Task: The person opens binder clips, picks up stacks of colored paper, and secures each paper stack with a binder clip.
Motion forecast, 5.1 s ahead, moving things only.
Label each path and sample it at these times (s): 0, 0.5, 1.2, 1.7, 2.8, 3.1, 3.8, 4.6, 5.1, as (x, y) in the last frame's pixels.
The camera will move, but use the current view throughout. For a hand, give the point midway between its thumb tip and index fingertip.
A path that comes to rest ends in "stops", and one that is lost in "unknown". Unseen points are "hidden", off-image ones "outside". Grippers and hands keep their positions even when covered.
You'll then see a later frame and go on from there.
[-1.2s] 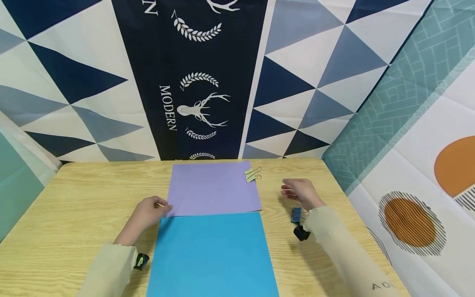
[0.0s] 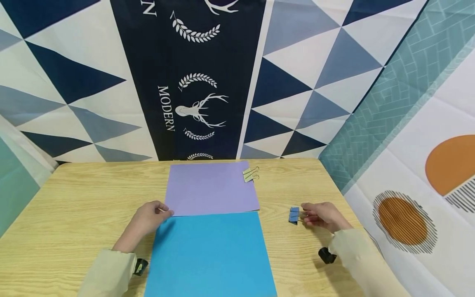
blue binder clip: (295, 215) (294, 215) (291, 212) (284, 207) (260, 202) (254, 202) (244, 204) (237, 204) (235, 205)
left hand: (176, 212) (177, 212) (177, 214) (178, 214) (182, 211) (184, 211) (190, 210) (199, 207) (205, 207)
right hand: (309, 208) (306, 214) (303, 210) (297, 204) (273, 198) (267, 199) (257, 200) (250, 201) (247, 201)

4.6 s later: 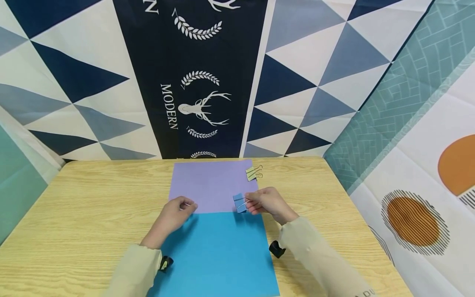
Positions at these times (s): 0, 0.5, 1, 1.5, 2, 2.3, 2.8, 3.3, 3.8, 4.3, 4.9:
blue binder clip: (240, 203) (237, 204) (233, 204) (230, 206) (227, 206) stops
left hand: (202, 206) (207, 205) (214, 206) (220, 206) (225, 206) (228, 205) (230, 206) (230, 209) (230, 208) stops
right hand: (252, 200) (250, 200) (246, 201) (243, 202) (240, 202) (239, 202) (237, 203) (236, 204) (237, 203) (245, 197) (238, 196)

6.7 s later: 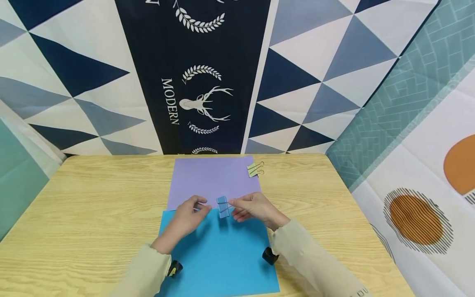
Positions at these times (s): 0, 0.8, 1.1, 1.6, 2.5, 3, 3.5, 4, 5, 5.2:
blue binder clip: (223, 207) (226, 208) (227, 208) (228, 209) (229, 210) (231, 210) (237, 206) (245, 202) (274, 189) (278, 187)
blue paper stack: (215, 249) (215, 249) (215, 249) (215, 250) (212, 248) (212, 247) (215, 248) (218, 240) (220, 233) (220, 231)
left hand: (216, 205) (187, 217) (189, 218) (189, 221) (187, 224) (188, 221) (197, 221) (203, 217) (199, 211) (198, 209)
right hand: (237, 204) (240, 206) (241, 206) (241, 206) (242, 207) (245, 208) (252, 205) (262, 199) (292, 186) (296, 185)

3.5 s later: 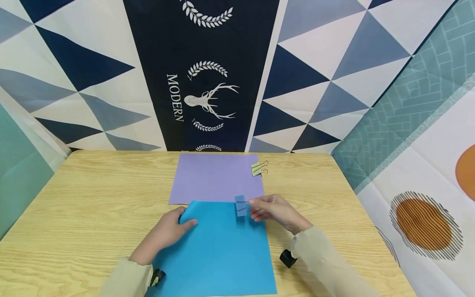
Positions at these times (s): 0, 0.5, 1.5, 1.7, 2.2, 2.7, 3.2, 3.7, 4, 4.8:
blue binder clip: (240, 205) (249, 202) (278, 189) (283, 187) (285, 188) (286, 188) (285, 188) (283, 188) (283, 189) (281, 192)
blue paper stack: (218, 247) (222, 240) (224, 232) (224, 231) (225, 227) (227, 227) stops
left hand: (200, 219) (206, 215) (202, 209) (202, 208) (201, 205) (203, 202) (203, 200) stops
right hand: (256, 204) (266, 199) (297, 186) (301, 186) (303, 187) (303, 187) (302, 187) stops

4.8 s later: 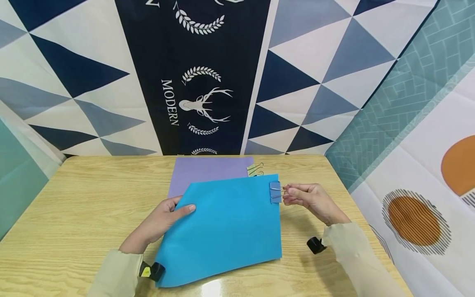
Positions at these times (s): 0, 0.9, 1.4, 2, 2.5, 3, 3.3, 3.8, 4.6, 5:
blue binder clip: (275, 192) (275, 192) (275, 190) (275, 190) (275, 190) (272, 195) (271, 197) (268, 201) (266, 207) (265, 209)
blue paper stack: (225, 227) (224, 224) (224, 219) (222, 218) (220, 221) (218, 228) (218, 229) (217, 233) (216, 239) (216, 240)
left hand: (202, 203) (201, 203) (192, 201) (180, 208) (178, 213) (172, 216) (173, 218) (173, 221) (172, 227) (171, 228)
right hand: (294, 190) (291, 186) (291, 184) (292, 184) (290, 185) (286, 191) (286, 193) (283, 198) (280, 204) (278, 206)

